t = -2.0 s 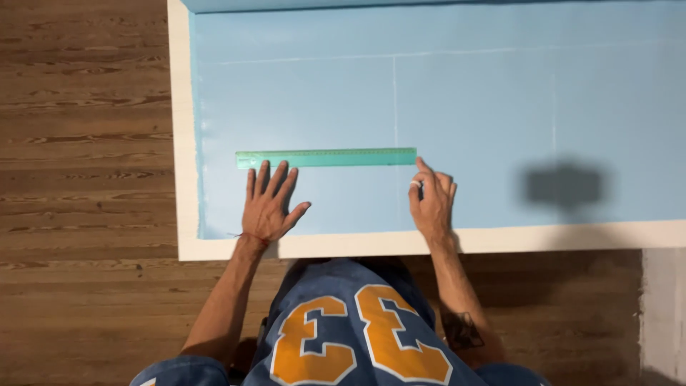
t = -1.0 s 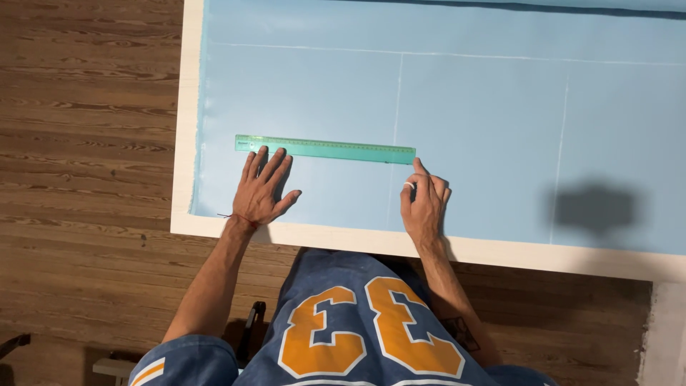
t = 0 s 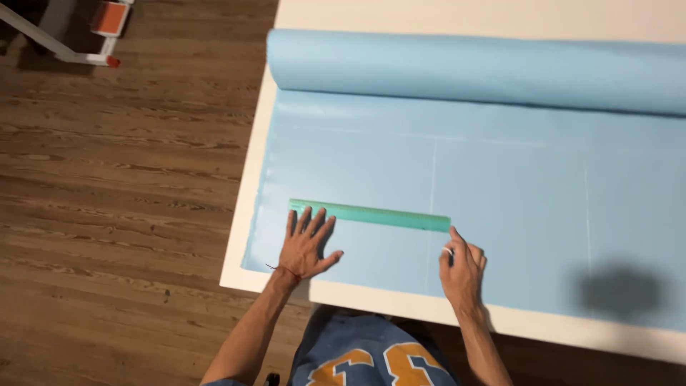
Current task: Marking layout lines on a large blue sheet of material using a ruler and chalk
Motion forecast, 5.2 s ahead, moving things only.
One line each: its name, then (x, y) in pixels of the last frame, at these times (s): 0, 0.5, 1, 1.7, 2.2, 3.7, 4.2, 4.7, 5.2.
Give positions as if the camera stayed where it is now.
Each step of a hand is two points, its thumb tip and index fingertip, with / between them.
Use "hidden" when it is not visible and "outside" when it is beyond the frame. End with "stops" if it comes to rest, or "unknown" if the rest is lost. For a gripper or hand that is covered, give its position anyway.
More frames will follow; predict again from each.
green plastic ruler: (370, 216) (363, 215) (352, 215) (360, 214) (356, 215) (344, 213) (345, 213) (349, 214) (350, 214)
white tailor's chalk: (448, 251) (441, 224) (396, 199) (377, 212) (298, 197) (304, 197) (301, 196) (308, 185) (460, 236)
left hand: (342, 254)/(335, 217) (333, 253)/(328, 217) (328, 254)/(325, 217) (330, 253)/(326, 215) (329, 255)/(326, 218) (325, 255)/(324, 220) (325, 254)/(324, 220) (325, 257)/(325, 220) (325, 255)/(322, 215)
right hand: (446, 251)/(446, 251) (442, 225)/(448, 221) (396, 201)/(401, 195) (376, 212)/(386, 208) (297, 196)/(296, 193) (306, 197)/(305, 195) (303, 198)/(301, 195) (305, 186)/(312, 178) (459, 232)/(467, 228)

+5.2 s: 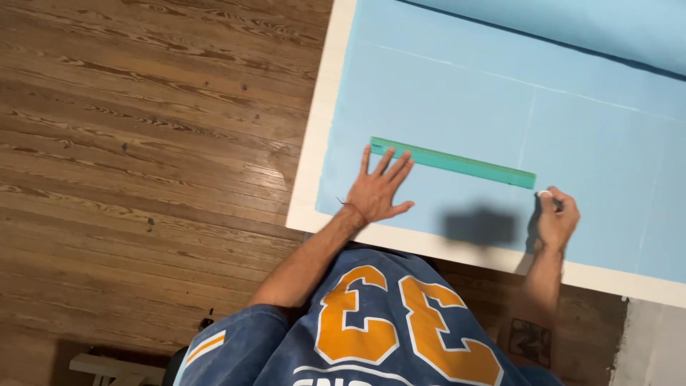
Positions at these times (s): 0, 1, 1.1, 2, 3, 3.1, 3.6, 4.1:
green plastic ruler: (452, 163) (463, 211) (463, 212) (458, 210) (453, 214) stops
white tailor's chalk: (543, 194) (543, 233) (541, 234) (542, 243) stops
left hand: (414, 205)/(413, 160) (413, 237)/(406, 215) (414, 239)/(407, 215) (406, 235)/(402, 208) (407, 231)/(401, 213) stops
right hand: (545, 190)/(551, 187) (544, 234)/(543, 229) (543, 234)/(543, 228) (543, 242)/(545, 232) (540, 242)/(540, 236) stops

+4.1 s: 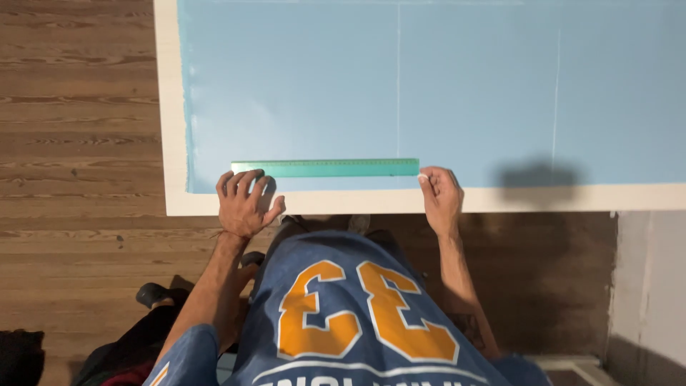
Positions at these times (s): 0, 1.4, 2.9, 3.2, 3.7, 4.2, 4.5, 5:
green plastic ruler: (325, 167) (310, 164) (315, 165) (249, 167) (217, 107) (210, 98) (202, 102) (210, 90)
white tailor's chalk: (422, 176) (242, 153) (277, 129) (315, 155) (242, 180) (263, 174) stops
left hand: (281, 195)/(269, 179) (262, 212)/(260, 180) (258, 210)/(264, 179) (197, 196)/(196, 163) (221, 102)/(212, 41) (231, 119)/(223, 85) (220, 112)/(208, 71) (225, 125)/(213, 54)
right hand: (423, 177)/(425, 172) (242, 158)/(243, 150) (271, 130)/(282, 127) (309, 153)/(323, 152) (237, 183)/(239, 179) (260, 175)/(259, 169) (261, 173)/(263, 169) (263, 175)/(265, 171)

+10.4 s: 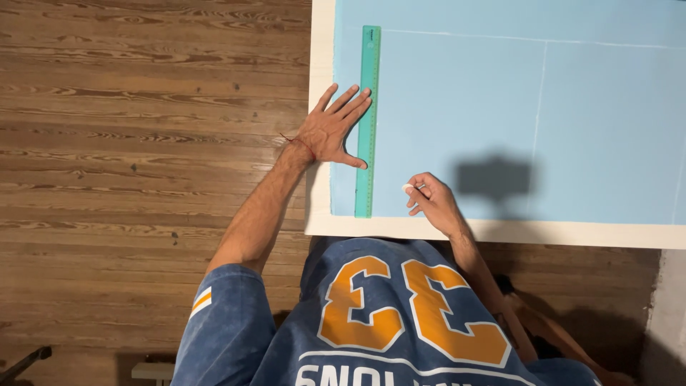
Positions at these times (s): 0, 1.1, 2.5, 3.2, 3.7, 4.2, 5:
green plastic ruler: (368, 121) (368, 123) (368, 124) (340, 141) (313, 142) (515, 174) outside
white tailor's chalk: (407, 187) (410, 166) (379, 219) (419, 223) (423, 234) (539, 267) hidden
left hand: (369, 170)/(372, 99) (370, 169)/(373, 99) (370, 171)/(373, 101) (351, 170)/(332, 121) (310, 167)/(299, 154) (509, 210)/(495, 200) outside
right hand: (410, 189)/(409, 187) (412, 165)/(416, 162) (378, 217)/(380, 216) (419, 226)/(423, 219) (424, 236)/(421, 228) (540, 271)/(543, 269) outside

